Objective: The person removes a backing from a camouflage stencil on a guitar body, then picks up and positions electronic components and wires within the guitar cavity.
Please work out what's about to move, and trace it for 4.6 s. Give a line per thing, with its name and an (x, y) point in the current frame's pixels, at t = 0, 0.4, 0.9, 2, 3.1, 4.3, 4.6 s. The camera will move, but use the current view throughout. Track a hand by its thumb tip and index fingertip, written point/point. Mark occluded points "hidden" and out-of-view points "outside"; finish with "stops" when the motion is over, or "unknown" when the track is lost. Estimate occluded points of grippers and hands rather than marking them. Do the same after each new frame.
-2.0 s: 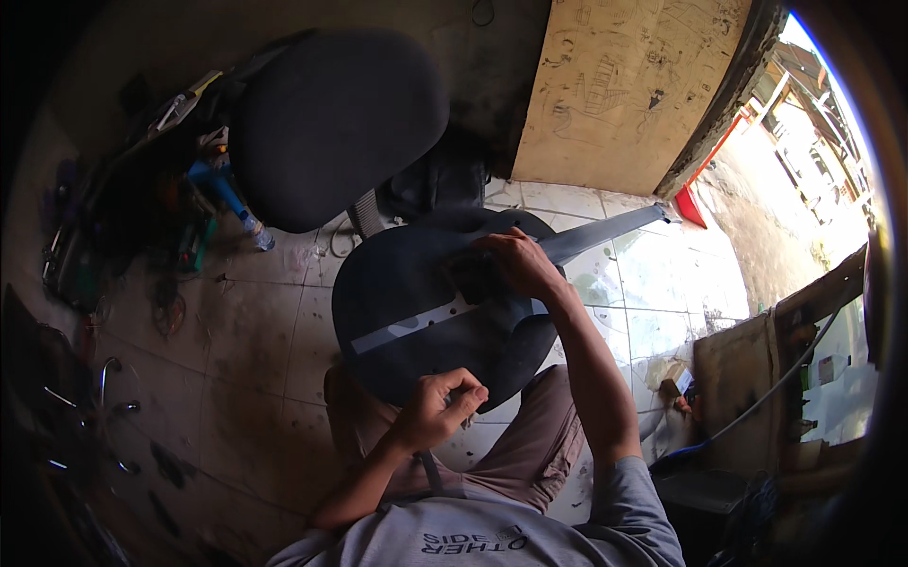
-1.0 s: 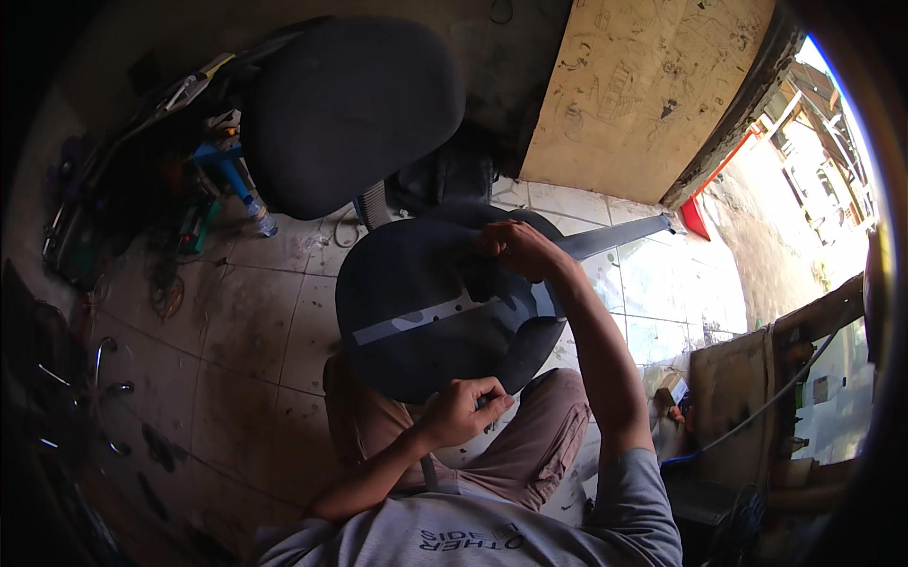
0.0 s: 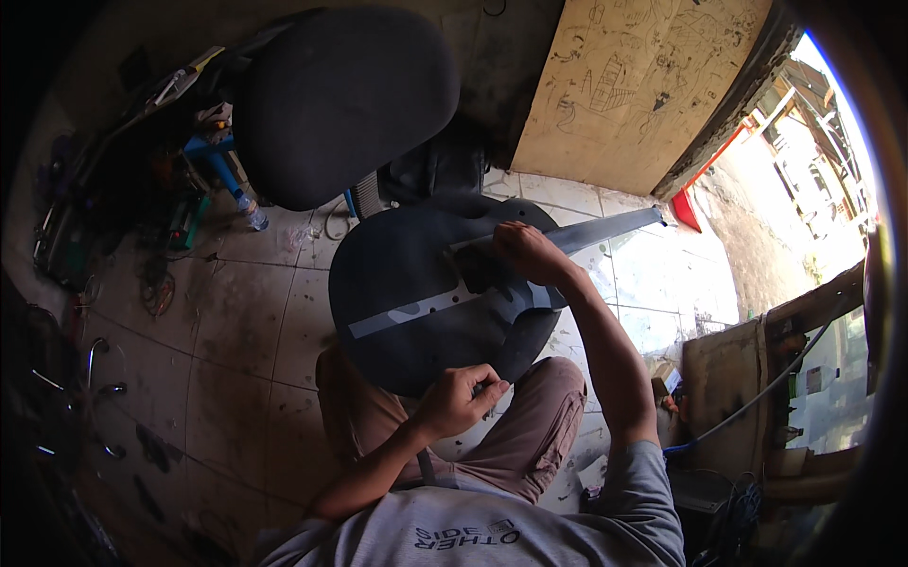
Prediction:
crumpled wad of grey masking tape: (487, 400) (486, 398) (511, 413) (496, 409) stops
left hand: (506, 385)/(497, 390) (506, 382)/(496, 390) (517, 390)/(525, 381) (504, 384)/(501, 407) stops
right hand: (497, 245)/(504, 245) (530, 264)/(529, 262) (520, 388)/(525, 381) (510, 266)/(493, 251) (509, 265)/(504, 250) (531, 271)/(499, 252) (524, 271)/(497, 248)

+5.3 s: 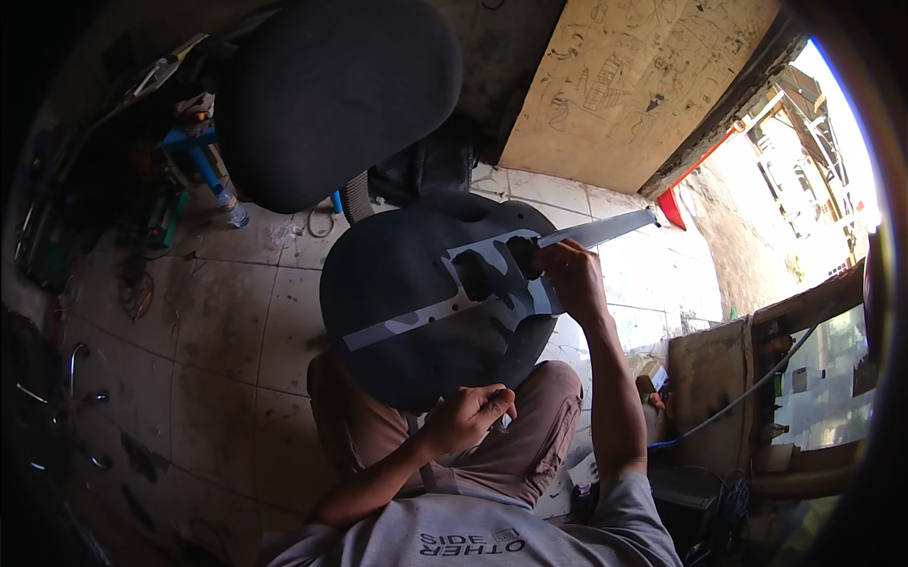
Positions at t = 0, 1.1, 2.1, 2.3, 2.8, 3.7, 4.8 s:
right hand: (544, 259)/(544, 263) (499, 251)/(515, 249) (505, 271)/(490, 254) (503, 273)/(488, 257) (534, 242)/(540, 246) (522, 261)/(517, 250) (502, 248)/(504, 247)

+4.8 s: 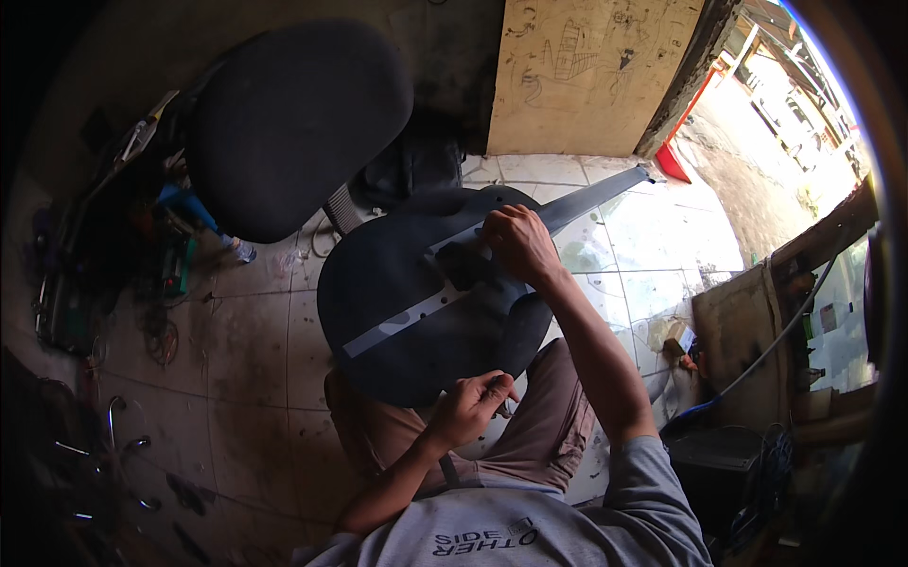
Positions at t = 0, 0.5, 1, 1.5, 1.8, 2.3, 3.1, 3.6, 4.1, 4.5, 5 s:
crumpled wad of grey masking tape: (506, 405) (506, 410) (505, 410) (514, 392) (575, 374) (613, 374) (543, 400) (504, 364) stops
left hand: (510, 376)/(513, 400) (513, 381)/(516, 401) (511, 383)/(513, 402) (500, 384)/(524, 383) (554, 415)/(562, 352) (530, 370)/(528, 354) (479, 285)/(475, 284) (471, 288)/(472, 288) (456, 297)/(457, 295) (442, 304)/(438, 306) (430, 311)/(425, 316)
right hand: (488, 235)/(490, 234) (501, 246)/(490, 245) (513, 244)/(516, 238) (554, 352)/(536, 326) (567, 377)/(562, 340) (587, 362)/(588, 368) (525, 390)/(528, 402) (484, 361)/(494, 358) (480, 371)/(491, 363) stops

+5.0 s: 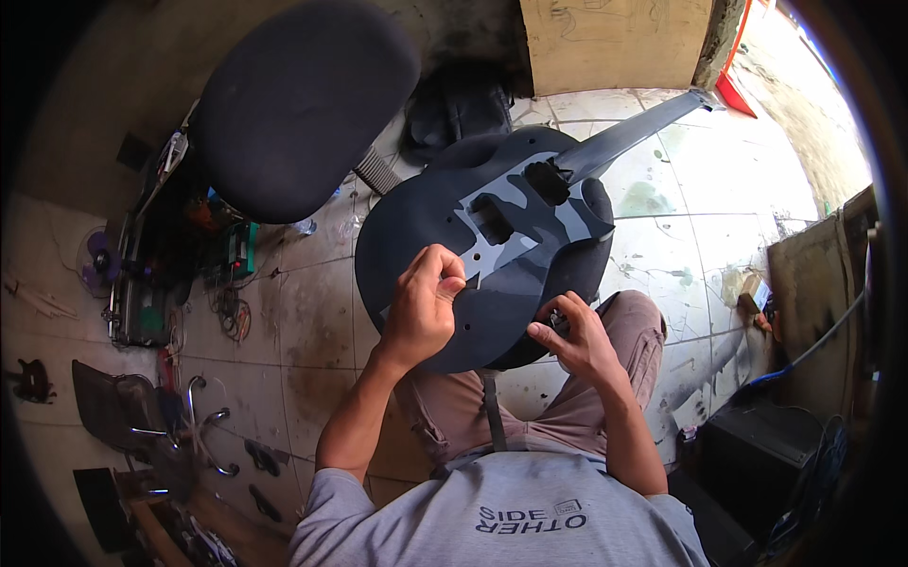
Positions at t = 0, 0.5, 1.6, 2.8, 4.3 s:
left hand: (456, 270)/(451, 275) (380, 271)/(379, 275) (473, 280)/(464, 279) (493, 271)/(466, 276) (538, 266)/(506, 251)

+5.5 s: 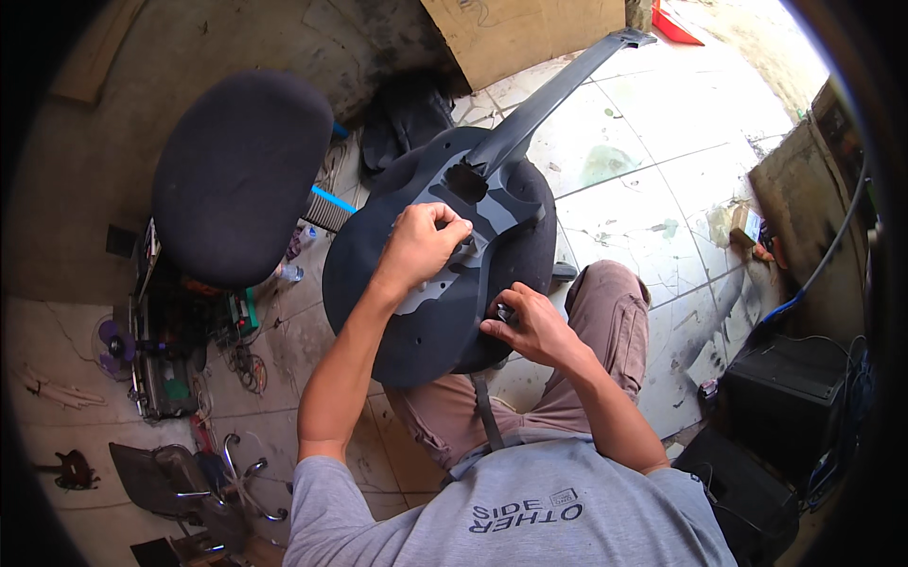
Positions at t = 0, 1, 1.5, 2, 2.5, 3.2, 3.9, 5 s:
crumpled wad of grey masking tape: (505, 313) (570, 301) (576, 329) (575, 349) (586, 326) (571, 335) (573, 338) (565, 337)
left hand: (465, 223)/(457, 237) (575, 345)/(556, 342) (571, 372)/(563, 358) (538, 395)/(537, 382) (457, 294)/(448, 270) (458, 276)/(452, 277) (451, 296)/(451, 295) (480, 294)/(470, 291)
right hand: (483, 328)/(500, 314) (581, 288)/(547, 274) (580, 350)/(563, 328) (557, 383)/(568, 361) (561, 334)/(574, 328) (547, 339)/(560, 340) (547, 342)/(562, 345) (546, 334)/(555, 344)

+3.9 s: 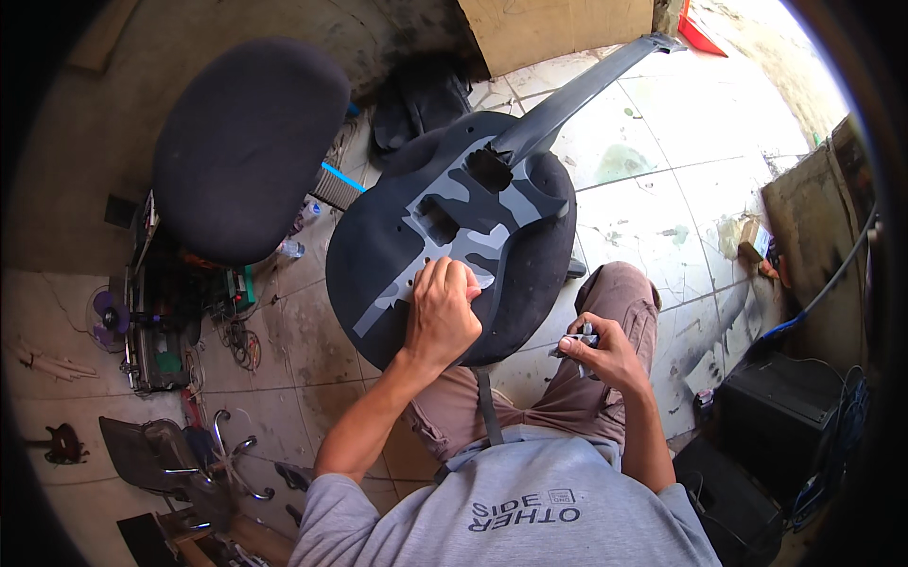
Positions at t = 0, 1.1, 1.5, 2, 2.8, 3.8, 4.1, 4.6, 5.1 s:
crumpled wad of grey masking tape: (583, 339) (576, 338) (573, 334) (592, 312) (584, 314) (593, 338) (589, 339) (592, 339) (585, 345)
left hand: (464, 286)/(464, 285) (494, 287)/(485, 283) (535, 336)/(522, 333) (598, 348)/(576, 338) (578, 335)/(571, 307) (425, 301)/(415, 300) (423, 297)/(417, 299) (408, 295)/(400, 292) (419, 300)/(413, 301)
right hand: (558, 341)/(571, 344) (559, 333)/(565, 343) (587, 307)/(569, 321) (627, 320)/(604, 305) (579, 350)/(593, 281) (576, 350)/(572, 328) (571, 349)/(569, 327) (573, 349)/(571, 331) (567, 354)/(565, 339)

